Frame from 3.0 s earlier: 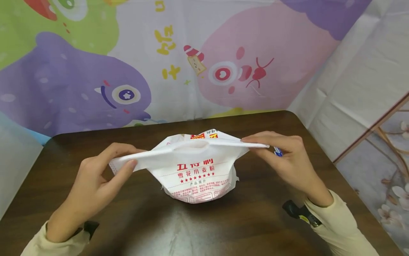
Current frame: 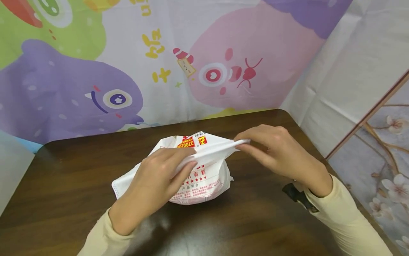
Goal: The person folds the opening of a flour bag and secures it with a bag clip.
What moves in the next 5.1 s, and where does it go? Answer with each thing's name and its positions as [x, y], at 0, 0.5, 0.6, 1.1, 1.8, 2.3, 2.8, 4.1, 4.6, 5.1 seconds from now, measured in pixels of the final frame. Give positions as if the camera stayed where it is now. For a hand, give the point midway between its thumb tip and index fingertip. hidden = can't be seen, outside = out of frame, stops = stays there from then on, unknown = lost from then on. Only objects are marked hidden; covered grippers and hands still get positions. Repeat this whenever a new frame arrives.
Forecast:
left hand: [193, 158] [186, 161] [186, 161] [184, 163] [184, 161] [183, 159] [188, 157] [184, 160] stops
right hand: [232, 146] [234, 147] [233, 147] [235, 147] [233, 144] [233, 146] [227, 149] [234, 148] [241, 147] [254, 149]

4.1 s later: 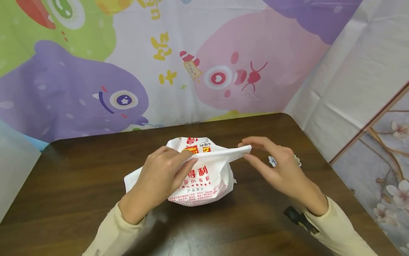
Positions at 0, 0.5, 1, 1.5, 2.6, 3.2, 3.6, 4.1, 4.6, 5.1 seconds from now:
white and blue bag clip: [273, 161] [273, 161] [273, 161] [273, 161] [274, 156] [273, 154] [267, 155] [263, 157] [258, 151] [263, 153]
right hand: [239, 150] [246, 149] [258, 151] [263, 151] [265, 157] [264, 158] [263, 158] [260, 164] [256, 155] [262, 154]

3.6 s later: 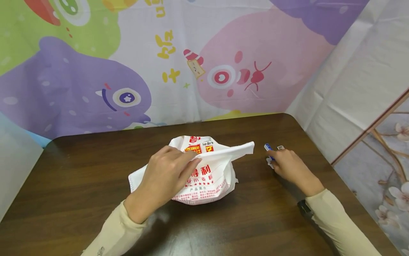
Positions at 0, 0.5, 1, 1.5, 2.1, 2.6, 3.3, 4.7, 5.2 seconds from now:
white and blue bag clip: [270, 155] [266, 157] [261, 150] [267, 153] [271, 159] [269, 159] [261, 160] [267, 147] [270, 150]
right hand: [265, 158] [262, 164] [258, 155] [264, 154] [264, 153] [263, 153] [257, 157] [269, 150] [270, 152]

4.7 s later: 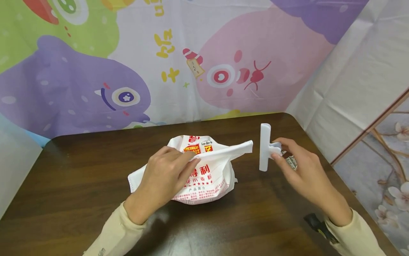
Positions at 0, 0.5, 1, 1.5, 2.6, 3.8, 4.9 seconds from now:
white and blue bag clip: [266, 147] [265, 150] [260, 150] [255, 148] [255, 143] [235, 149] [236, 136]
right hand: [268, 150] [269, 151] [263, 150] [262, 145] [261, 144] [238, 147] [237, 136]

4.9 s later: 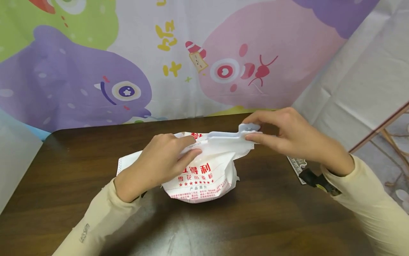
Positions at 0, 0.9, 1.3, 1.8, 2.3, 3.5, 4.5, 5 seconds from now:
white and blue bag clip: [240, 135] [231, 139] [223, 140] [223, 140] [225, 144] [226, 148] stops
left hand: [193, 152] [195, 149] [191, 151] [190, 155] [188, 151] [182, 149] stops
right hand: [241, 135] [232, 141] [224, 144] [223, 141] [228, 145] [226, 150] stops

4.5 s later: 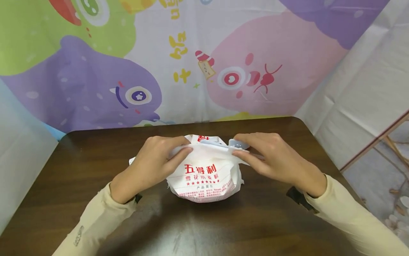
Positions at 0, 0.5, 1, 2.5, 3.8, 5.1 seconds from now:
left hand: [190, 149] [191, 151] [190, 151] [190, 149] [181, 159] [173, 164]
right hand: [229, 149] [230, 150] [230, 146] [242, 140] [245, 146] [246, 152]

